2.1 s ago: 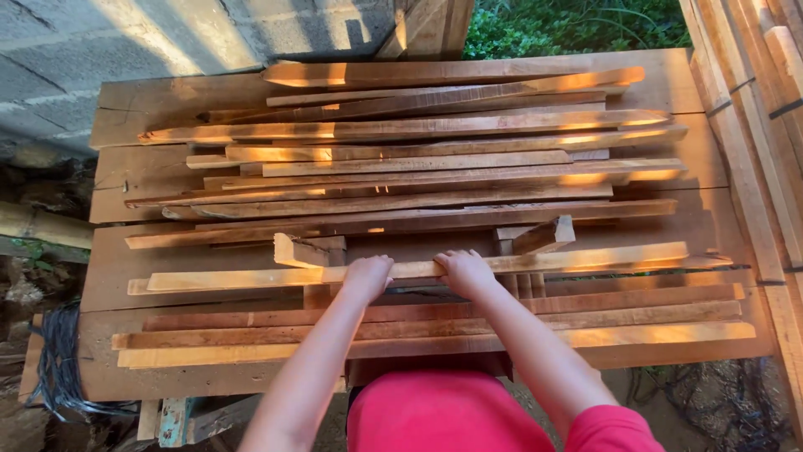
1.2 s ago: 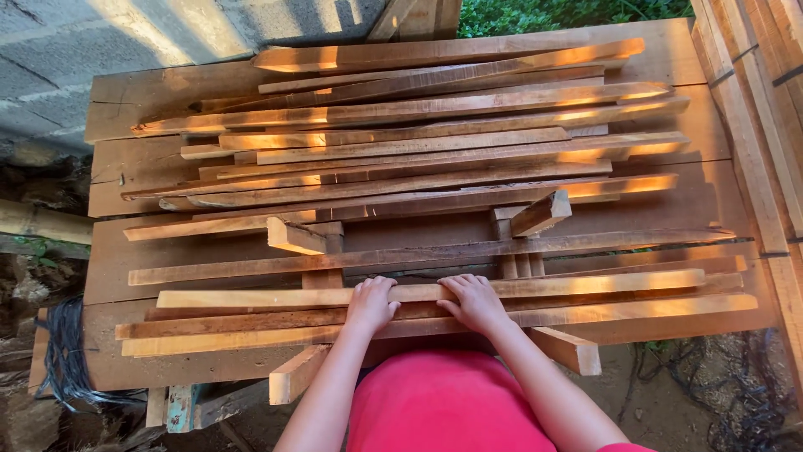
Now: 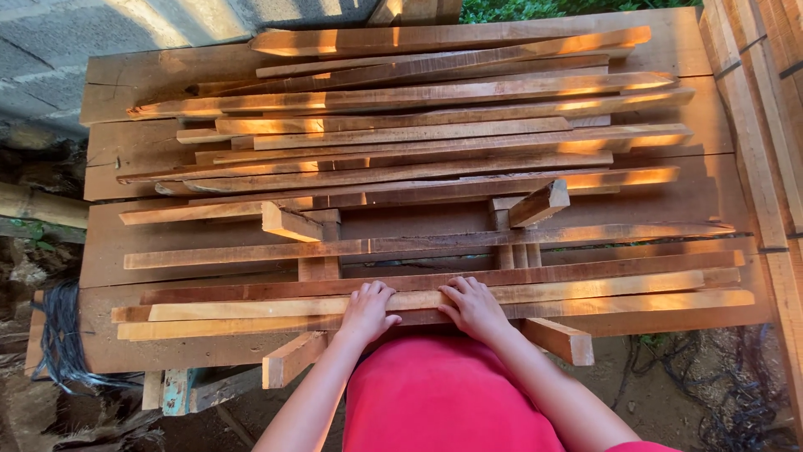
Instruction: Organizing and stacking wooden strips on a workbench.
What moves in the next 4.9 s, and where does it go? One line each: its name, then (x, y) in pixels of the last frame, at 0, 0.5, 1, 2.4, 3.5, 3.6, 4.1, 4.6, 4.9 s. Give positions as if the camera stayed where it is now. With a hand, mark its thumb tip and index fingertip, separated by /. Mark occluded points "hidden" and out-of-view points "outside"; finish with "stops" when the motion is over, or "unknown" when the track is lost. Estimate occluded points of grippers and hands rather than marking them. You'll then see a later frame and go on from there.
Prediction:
left hand: (395, 321)/(392, 294) (405, 312)/(392, 299) (403, 313)/(398, 287) (408, 303)/(401, 293) (416, 331)/(405, 285) (415, 331)/(407, 284) (414, 330)/(409, 287) (410, 331)/(407, 292) (429, 314)/(408, 290)
right hand: (442, 308)/(443, 289) (438, 310)/(445, 293) (438, 307)/(440, 285) (442, 307)/(445, 287) (428, 282)/(437, 268) (427, 279)/(442, 272) (416, 280)/(444, 284) (417, 280)/(438, 282) (422, 279)/(432, 270)

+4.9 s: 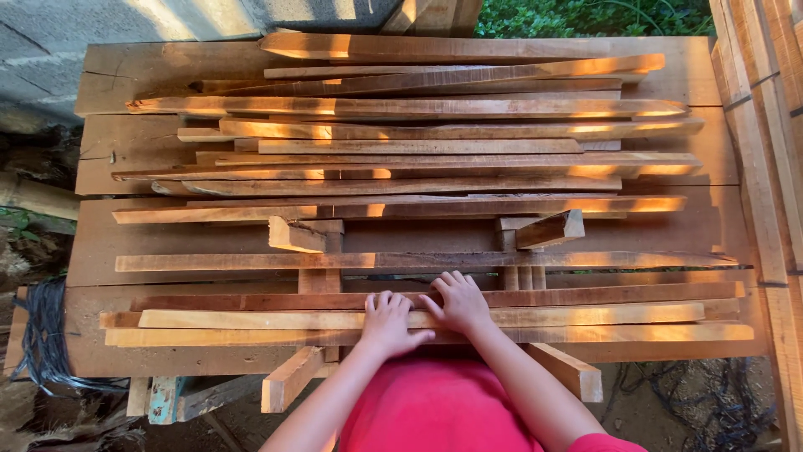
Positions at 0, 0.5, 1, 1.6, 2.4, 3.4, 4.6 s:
dark bark-edged wooden strip: (401, 167) (401, 167) (401, 167) (425, 173) (445, 260) (423, 264) (429, 305)
left hand: (429, 335)/(409, 309) (410, 263)/(394, 251) (394, 189)/(381, 161) (379, 185)/(377, 160) (395, 277)/(399, 250) (393, 278)/(396, 256) (403, 321)/(394, 302)
right hand: (424, 300)/(434, 290) (429, 259)/(446, 236) (436, 186)/(453, 157) (457, 188)/(465, 155) (484, 279)/(486, 250) (457, 276)/(456, 255) (451, 317)/(459, 301)

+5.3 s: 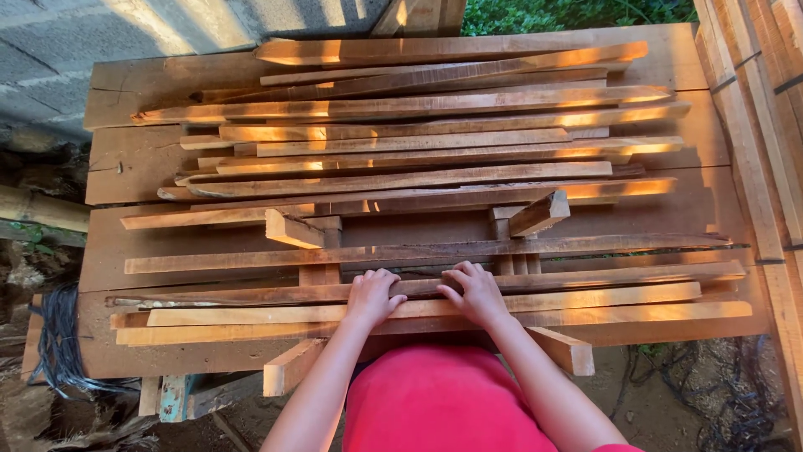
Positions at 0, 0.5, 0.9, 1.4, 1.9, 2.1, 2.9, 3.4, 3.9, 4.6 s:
left hand: (402, 299)/(397, 281) (408, 314)/(398, 278) (406, 303)/(397, 280) (407, 290)/(404, 281) (414, 300)/(403, 282) (414, 304)/(401, 284) (420, 329)/(402, 277) (411, 316)/(403, 281) (412, 316)/(403, 273) (416, 312)/(401, 264)

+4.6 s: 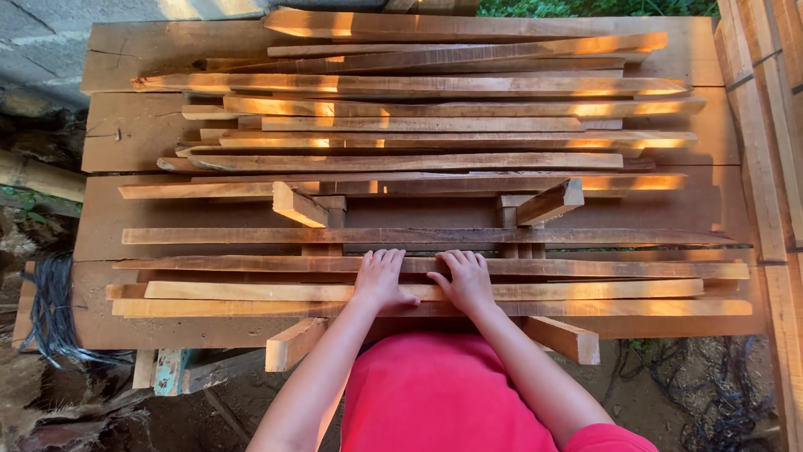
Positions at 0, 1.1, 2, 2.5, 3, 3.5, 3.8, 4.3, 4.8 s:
dark bark-edged wooden strip: (427, 266) (431, 273) (430, 274) (439, 273) (435, 276) (436, 273) (430, 275) (435, 280) (435, 280)
long brown wooden strip with slanted end: (403, 187) (403, 187) (403, 187) (403, 187) (403, 187) (403, 187) (403, 187) (403, 187) (416, 201)
left hand: (416, 300)/(403, 251) (410, 302)/(401, 269) (411, 331)/(399, 265) (403, 320)/(400, 262) (401, 325)/(397, 267) (401, 324)/(398, 267) (400, 324)/(397, 268) (425, 279)/(400, 246) (374, 219)/(372, 199)
right hand: (431, 276)/(437, 257) (434, 285)/(443, 269) (423, 260)/(443, 277) (421, 259)/(447, 268) (421, 259)/(448, 273) (424, 257)/(451, 269) (423, 260)/(448, 273) (435, 251)/(444, 258) (453, 211)/(455, 190)

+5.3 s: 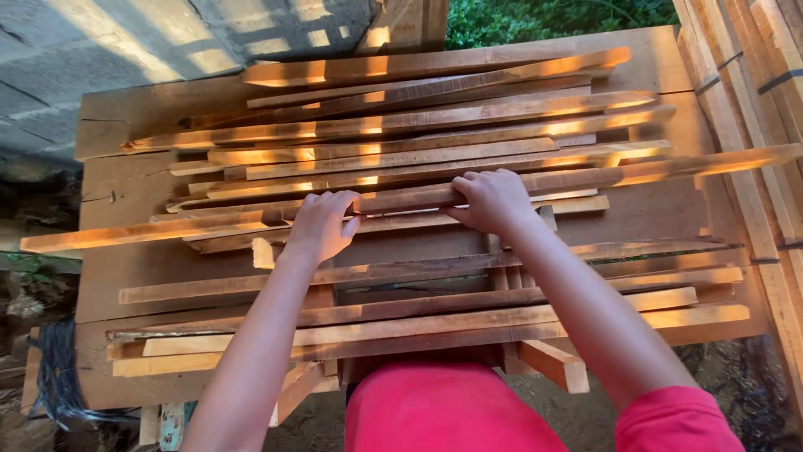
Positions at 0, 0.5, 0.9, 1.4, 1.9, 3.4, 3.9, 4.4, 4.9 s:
long brown wooden strip with slanted end: (408, 200) (416, 285) (410, 279) (414, 285) (422, 329) (427, 344) (419, 345) (427, 347) (431, 346)
left hand: (355, 221)/(355, 201) (367, 298)/(368, 273) (375, 286)/(376, 268) (382, 299)/(382, 282) (386, 343)/(385, 325) (392, 357)/(393, 336) (391, 358)/(393, 339) (392, 355)/(387, 338) (397, 358)/(398, 341)
right hand: (450, 213)/(462, 191) (451, 286)/(467, 266) (435, 281)/(443, 260) (444, 297)/(446, 274) (451, 333)/(450, 311) (457, 355)/(458, 333) (454, 350)/(454, 333) (448, 356)/(452, 338) (458, 353)/(458, 334)

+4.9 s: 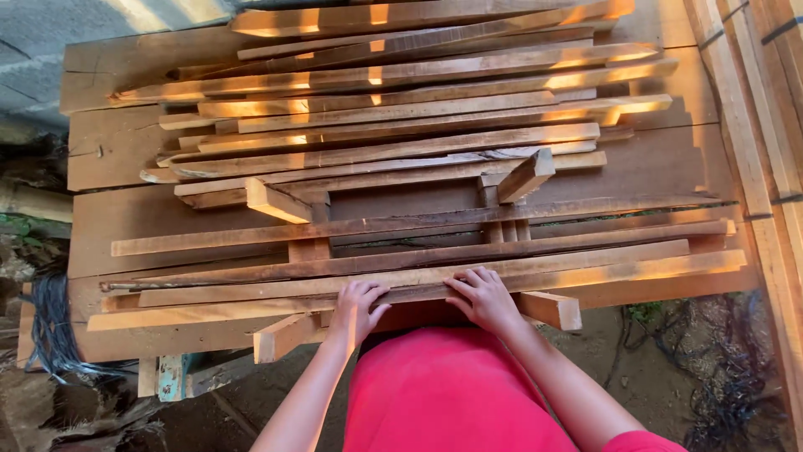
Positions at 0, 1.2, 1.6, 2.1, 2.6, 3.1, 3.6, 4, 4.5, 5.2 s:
whitish wooden strip with dark streak: (389, 166) (389, 166) (389, 166) (389, 166) (389, 166) (389, 166) (390, 165) (395, 170) (399, 163) (425, 208)
left hand: (387, 308)/(389, 291) (397, 318)/(399, 301) (401, 314)/(396, 298) (412, 241)/(408, 242) (373, 181)/(360, 160) (372, 167)/(360, 149) (380, 182)/(377, 167) (385, 191)/(374, 166) (367, 181)/(362, 165) (416, 228)/(405, 205)
right hand: (447, 300)/(448, 282) (409, 271)/(426, 264) (404, 271)/(426, 264) (415, 228)/(421, 227) (416, 172)/(423, 147) (415, 156)/(419, 129) (417, 176)/(421, 160) (417, 168)/(424, 162) (400, 172)/(415, 151) (442, 222)/(451, 194)

